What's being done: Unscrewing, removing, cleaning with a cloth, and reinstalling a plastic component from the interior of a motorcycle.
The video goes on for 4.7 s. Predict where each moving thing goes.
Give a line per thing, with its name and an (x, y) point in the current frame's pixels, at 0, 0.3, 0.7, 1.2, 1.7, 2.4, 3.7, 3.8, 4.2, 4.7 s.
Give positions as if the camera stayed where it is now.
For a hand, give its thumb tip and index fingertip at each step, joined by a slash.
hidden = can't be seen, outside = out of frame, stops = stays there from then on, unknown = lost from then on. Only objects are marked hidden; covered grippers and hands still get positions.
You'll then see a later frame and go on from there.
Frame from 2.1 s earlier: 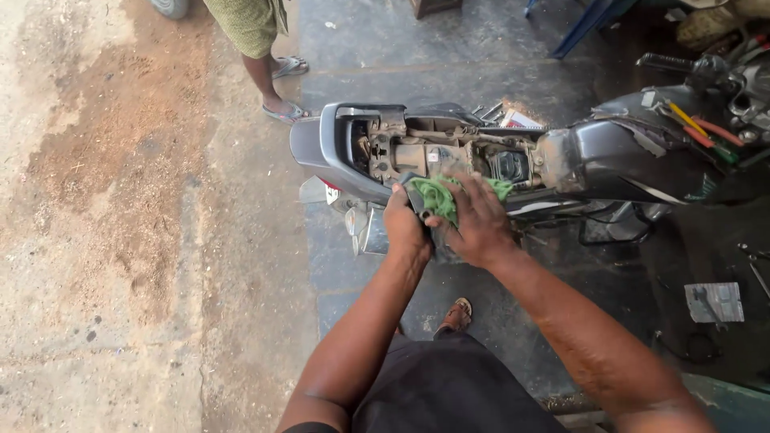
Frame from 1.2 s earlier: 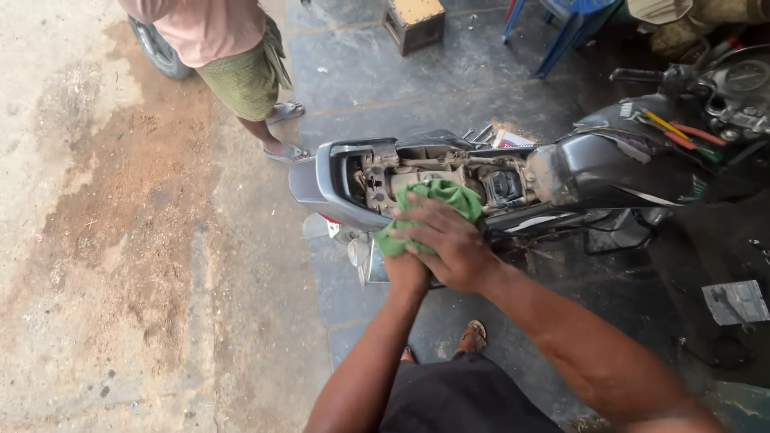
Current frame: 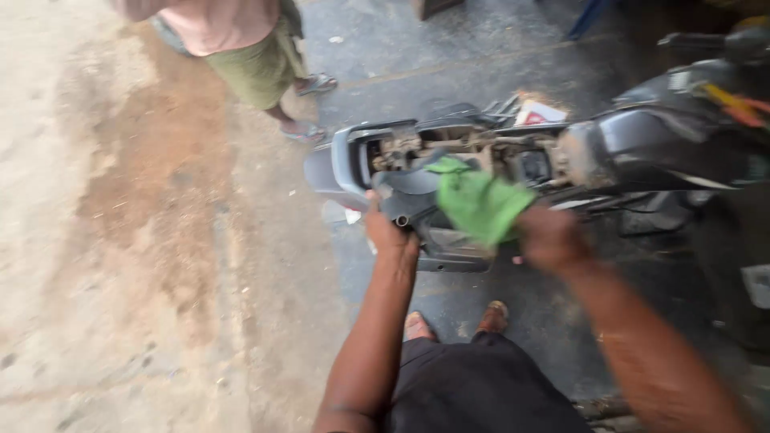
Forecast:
green cloth: (481, 201) (529, 208) (605, 187) (616, 147) (726, 63) (655, 78) (724, 1) (660, 66) (737, 122) (719, 182)
black plastic tray: (427, 210) (444, 206) (496, 203) (610, 115) (621, 78) (627, 85) (611, 57) (632, 61) (619, 9) (756, 28)
left hand: (372, 192)/(393, 179) (389, 179)/(428, 169) (471, 190)/(467, 173) (567, 111)/(553, 99) (639, 84)/(568, 56) (626, 109)/(599, 33) (608, 89)/(580, 33) (617, 93)/(597, 40) (602, 43)/outside (730, 54)/outside
right hand: (533, 220)/(520, 214) (562, 215)/(563, 186) (533, 216)/(545, 192) (575, 163)/(567, 126) (717, 76)/(703, 51) (646, 99)/(640, 74) (664, 61)/(677, 26) (595, 104)/(605, 66) (684, 141)/(657, 145) (694, 177)/(664, 182)

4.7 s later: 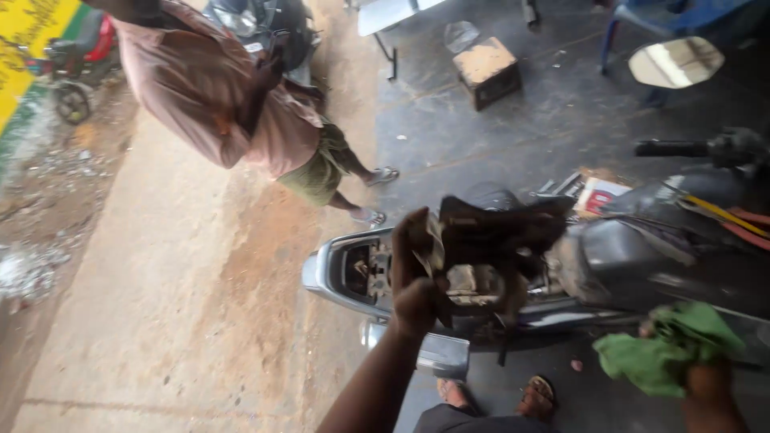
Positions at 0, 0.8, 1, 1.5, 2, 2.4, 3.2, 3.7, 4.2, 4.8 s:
green cloth: (665, 349) (489, 296) (539, 202) (555, 147) stops
black plastic tray: (493, 247) (467, 288) (454, 257) (482, 239) (481, 257) (481, 245) (487, 258) (483, 249) (490, 253) (482, 250)
left hand: (431, 282)/(423, 210) (445, 286)/(440, 268) (447, 251)/(437, 241) (467, 247)/(454, 243) (465, 251)/(455, 243) (489, 259)/(482, 244) (490, 273)/(484, 264) (488, 269)/(482, 253) (485, 270)/(486, 259) (488, 273)/(484, 263)
right hand: (679, 323)/(642, 321) (493, 286)/(505, 274) (585, 202)/(591, 204) (504, 230)/(511, 220) (499, 244)/(502, 238) (497, 240)/(499, 231) (502, 247)/(501, 241) (491, 260)/(494, 248) (507, 273)/(507, 272) (494, 270)/(495, 265)

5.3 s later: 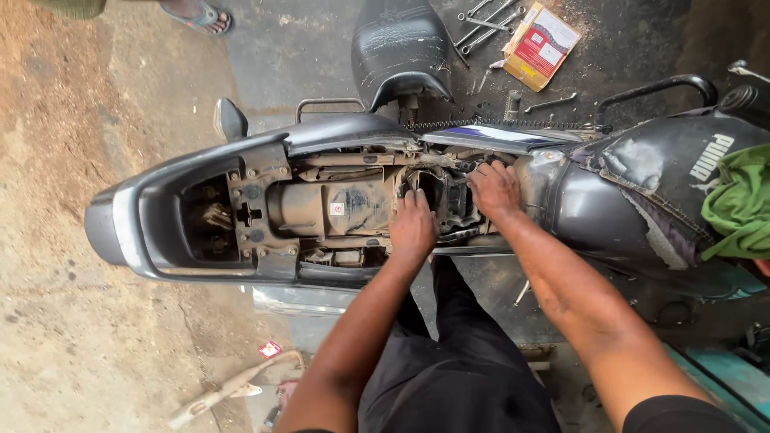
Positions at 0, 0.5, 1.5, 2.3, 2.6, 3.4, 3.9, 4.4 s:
green cloth: (739, 202) (739, 202) (739, 202) (739, 202) (739, 202) (739, 202) (739, 202) outside
left hand: (431, 215)/(417, 189) (440, 223)/(424, 195) (431, 228)/(426, 229) (424, 235)/(424, 229) (428, 231)/(424, 227) (436, 236)/(429, 210) (429, 230)/(427, 206) (467, 264)/(478, 251)
right hand: (469, 183)/(470, 177) (474, 185)/(477, 183) (467, 227)/(459, 223) (468, 231)/(461, 223) (467, 232)/(461, 223) (479, 216)/(477, 193) (499, 211)/(501, 189) outside

